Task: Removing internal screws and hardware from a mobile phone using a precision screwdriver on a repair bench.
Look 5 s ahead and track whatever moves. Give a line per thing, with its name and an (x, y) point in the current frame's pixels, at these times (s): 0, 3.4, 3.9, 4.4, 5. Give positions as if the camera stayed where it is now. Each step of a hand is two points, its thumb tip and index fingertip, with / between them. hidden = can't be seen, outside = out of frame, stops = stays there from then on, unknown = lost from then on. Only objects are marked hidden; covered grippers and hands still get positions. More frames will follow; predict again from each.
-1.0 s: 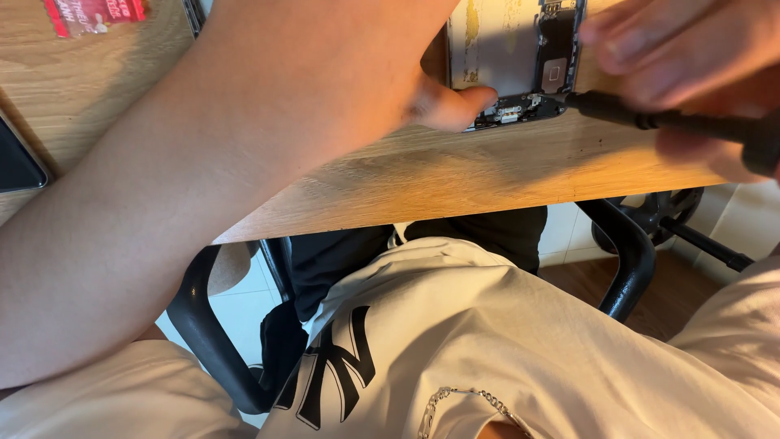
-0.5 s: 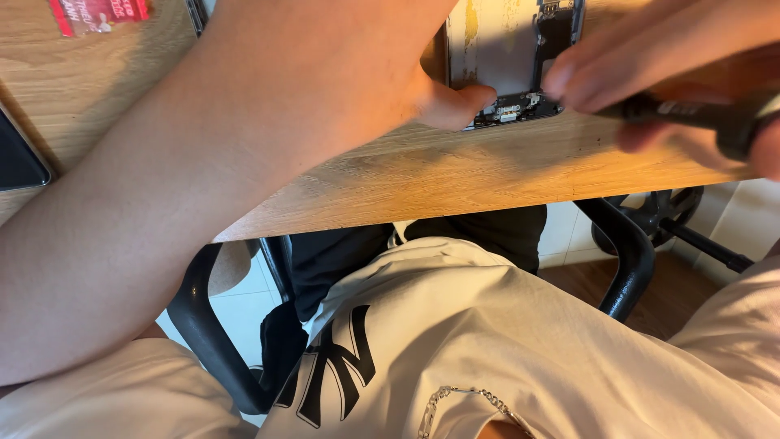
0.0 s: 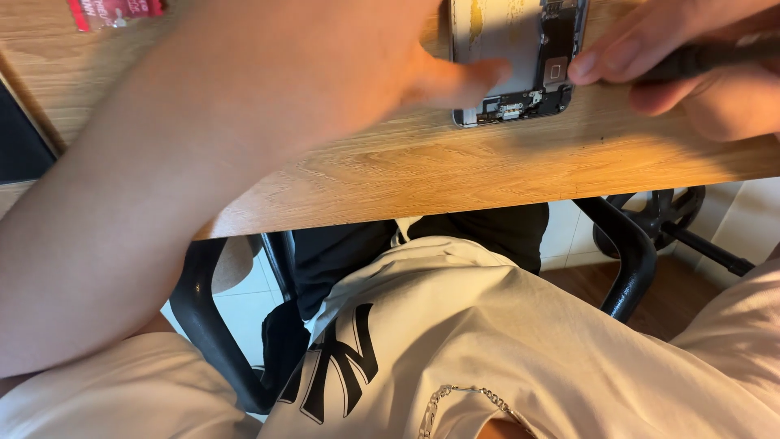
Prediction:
black precision screwdriver: (695, 60) hidden outside outside outside
open phone chassis with yellow glue residue: (514, 39) (551, 66) stops
left hand: (477, 101)/(378, 29) (490, 129)/outside unknown

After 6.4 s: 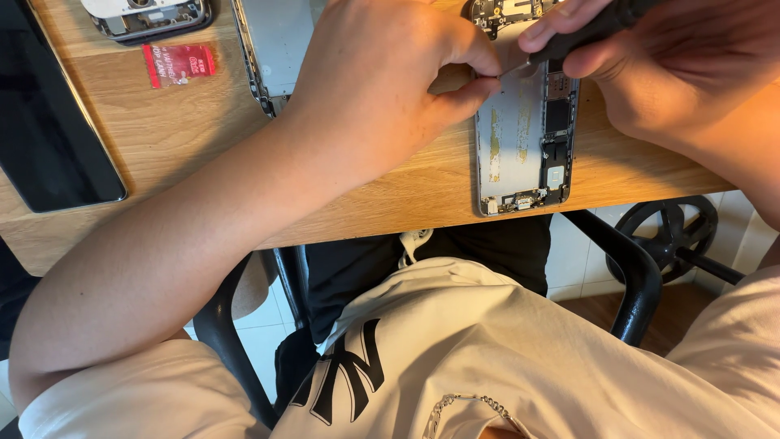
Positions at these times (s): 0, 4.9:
left hand: (493, 79)/(495, 84) (480, 136)/outside

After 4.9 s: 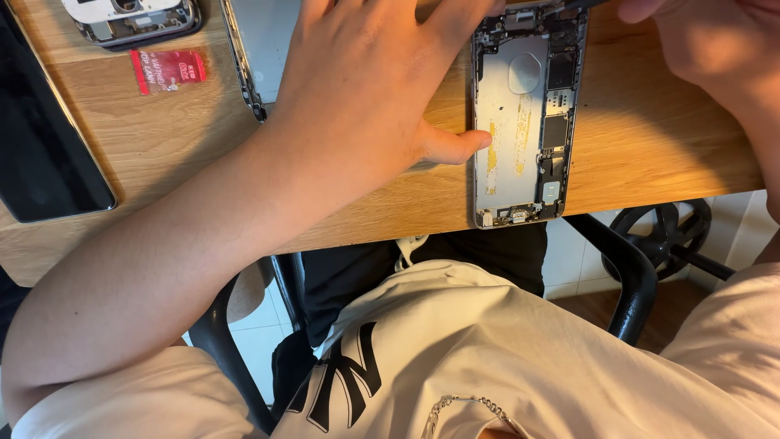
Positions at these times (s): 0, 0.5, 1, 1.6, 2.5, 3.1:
black precision screwdriver: hidden (589, 41) (578, 47) (608, 43) stops

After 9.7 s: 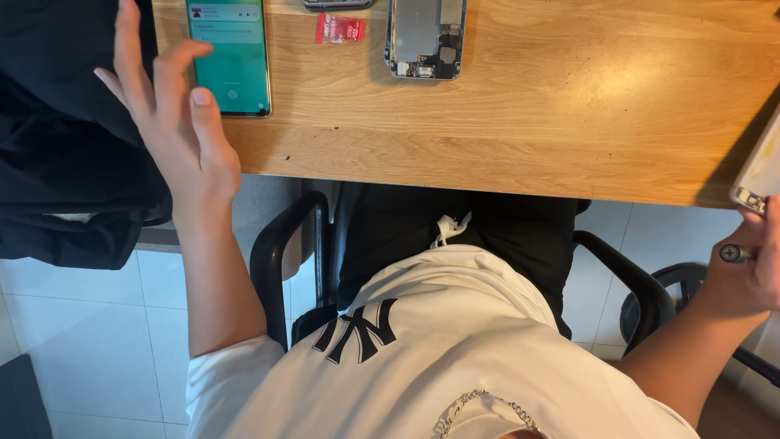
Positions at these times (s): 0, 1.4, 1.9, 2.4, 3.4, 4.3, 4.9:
black precision screwdriver: (732, 252) hidden hidden hidden hidden (510, 92) (540, 98)
open phone chassis with yellow glue residue: (764, 165) hidden hidden outside stops
left hand: (191, 90)/(212, 50) (231, 60)/(254, 24) (218, 59)/(230, 9) (164, 67)/(175, 17) (220, 88)/(214, 43) (398, 145)/(396, 125) (397, 147)/(392, 127)

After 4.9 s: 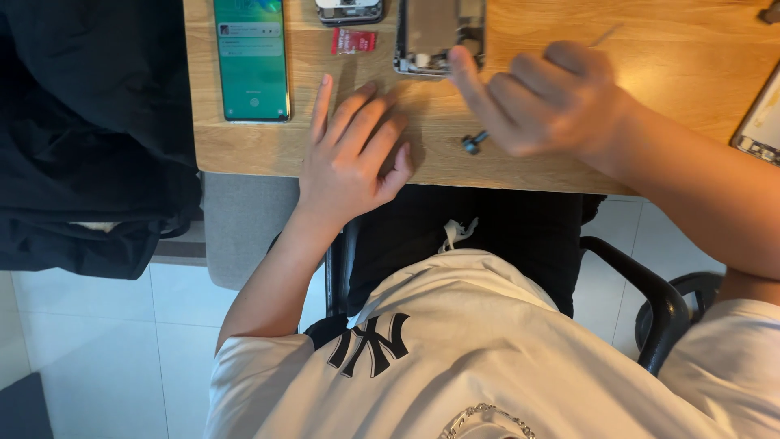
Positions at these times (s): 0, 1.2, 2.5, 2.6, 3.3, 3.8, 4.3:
black precision screwdriver: (539, 89) (623, 167) (621, 166) (621, 166) (580, 254) (608, 324) (650, 342)
open phone chassis with silver shields: (439, 21) (555, 68) stops
left hand: (405, 142)/(400, 124) (260, 67)/(270, 30) (231, 67)/(201, 10) (230, 66)/(201, 11) (231, 66)/(195, 9) (257, 67)/(184, 19) (270, 68)/(199, 19)
right hand: (471, 55)/(452, 56) (563, 134)/(555, 129) (562, 130)/(556, 129) (559, 132)/(555, 130) (501, 247)/(505, 231) (599, 393)/(533, 409) (651, 392)/outside

